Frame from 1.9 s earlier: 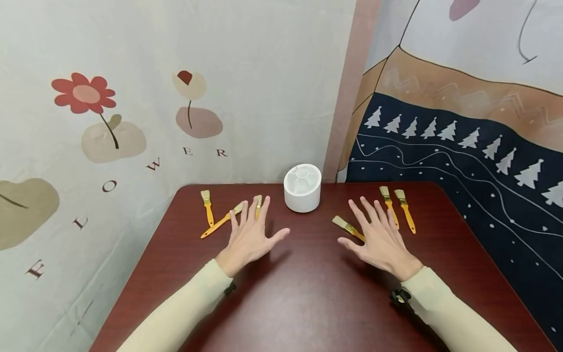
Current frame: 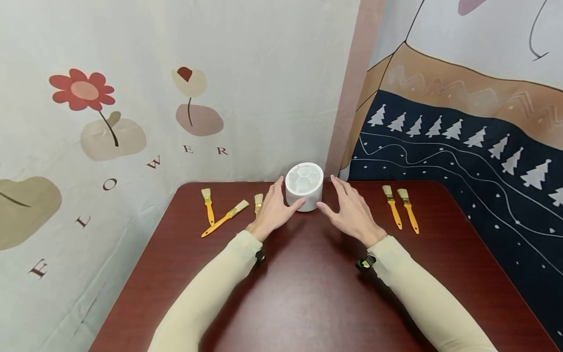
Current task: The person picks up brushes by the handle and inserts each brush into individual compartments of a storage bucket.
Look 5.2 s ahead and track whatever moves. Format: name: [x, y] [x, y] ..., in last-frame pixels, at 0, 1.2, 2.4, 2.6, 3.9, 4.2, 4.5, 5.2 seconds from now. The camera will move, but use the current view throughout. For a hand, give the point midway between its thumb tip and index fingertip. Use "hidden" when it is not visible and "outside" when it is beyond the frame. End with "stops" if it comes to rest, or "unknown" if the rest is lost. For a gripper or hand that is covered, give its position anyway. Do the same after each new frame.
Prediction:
white round compartment storage bucket: [304, 187] [304, 187] [305, 187] [305, 188] [306, 201] [306, 203] [307, 206] [308, 212]
left hand: [285, 187] [289, 184] [289, 184] [289, 184] [290, 199] [290, 202] [291, 205] [292, 212]
right hand: [317, 190] [315, 181] [312, 182] [311, 183] [312, 200] [312, 203] [313, 206] [314, 211]

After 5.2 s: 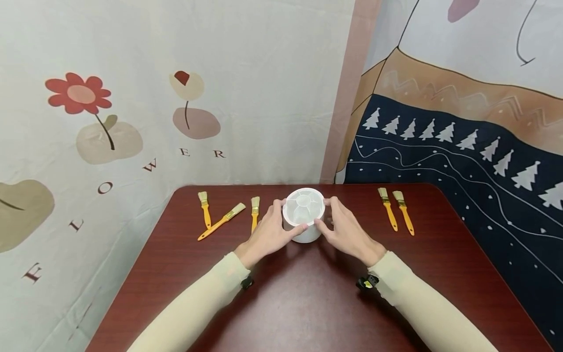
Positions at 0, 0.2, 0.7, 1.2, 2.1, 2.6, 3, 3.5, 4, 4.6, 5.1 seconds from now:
right hand: [310, 213] [312, 216] [313, 220] [315, 224] [324, 220] [339, 219] [348, 224] [347, 227] [341, 228] [338, 231] [341, 225]

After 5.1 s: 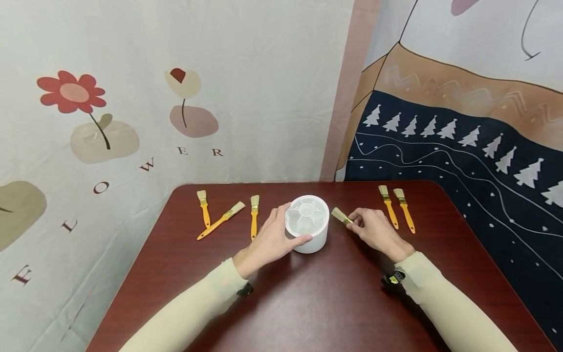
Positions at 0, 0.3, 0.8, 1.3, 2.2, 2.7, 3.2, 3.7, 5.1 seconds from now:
yellow-handled paintbrush: [352, 226] [352, 221] [350, 217] [348, 216] [338, 213] [325, 210] [315, 210] [312, 216] [301, 231]
right hand: [341, 224] [342, 221] [341, 216] [338, 211] [330, 210] [319, 209] [309, 210] [306, 217] [295, 235]

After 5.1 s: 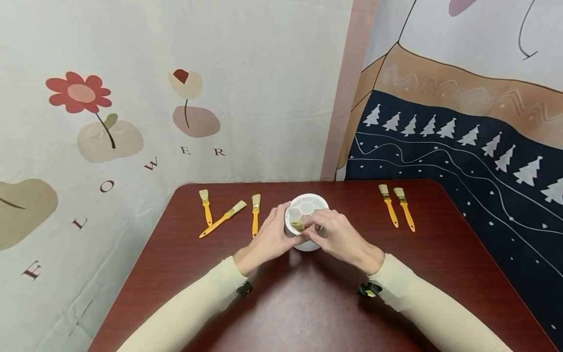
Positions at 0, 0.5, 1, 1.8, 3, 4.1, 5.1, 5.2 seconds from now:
yellow-handled paintbrush: [301, 227] [298, 228] [297, 228] [293, 225] [291, 224] [288, 221] stops
right hand: [295, 232] [297, 230] [308, 224] [335, 212] [361, 197] [377, 195] stops

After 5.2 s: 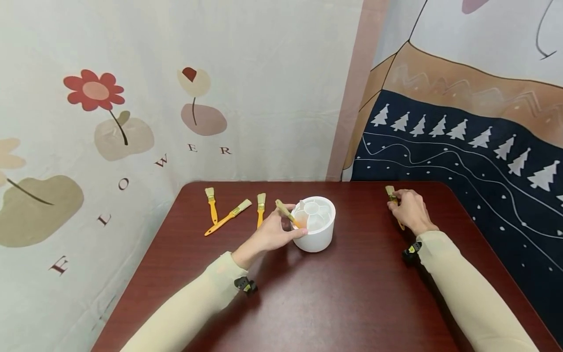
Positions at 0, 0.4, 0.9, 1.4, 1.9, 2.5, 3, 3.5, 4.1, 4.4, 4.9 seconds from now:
yellow-handled paintbrush: [395, 206] [394, 206] [394, 210] [394, 211] [395, 213] [397, 213] [395, 212] [391, 211] [384, 211] [378, 209] [361, 205]
right hand: [385, 198] [383, 200] [382, 201] [384, 203] [384, 202] [387, 203] [383, 201] [381, 201] [372, 204] [367, 202] [352, 198]

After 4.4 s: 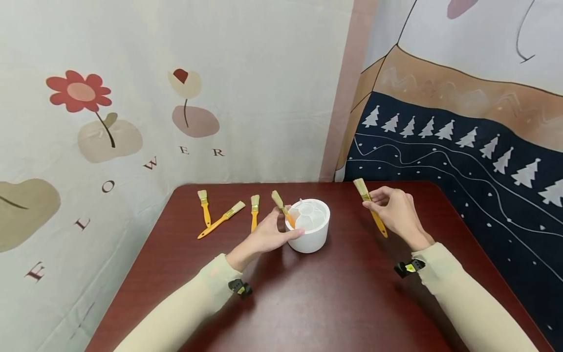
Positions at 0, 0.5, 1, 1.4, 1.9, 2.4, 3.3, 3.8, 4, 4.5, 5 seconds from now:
yellow-handled paintbrush: [371, 207] [355, 203] [345, 202] [339, 200] [330, 199] [319, 199] [307, 205] [303, 213] [302, 216] [299, 220] [296, 223]
right hand: [360, 201] [345, 197] [335, 197] [329, 196] [321, 196] [311, 197] [300, 204] [297, 213] [295, 217] [293, 226] [292, 227]

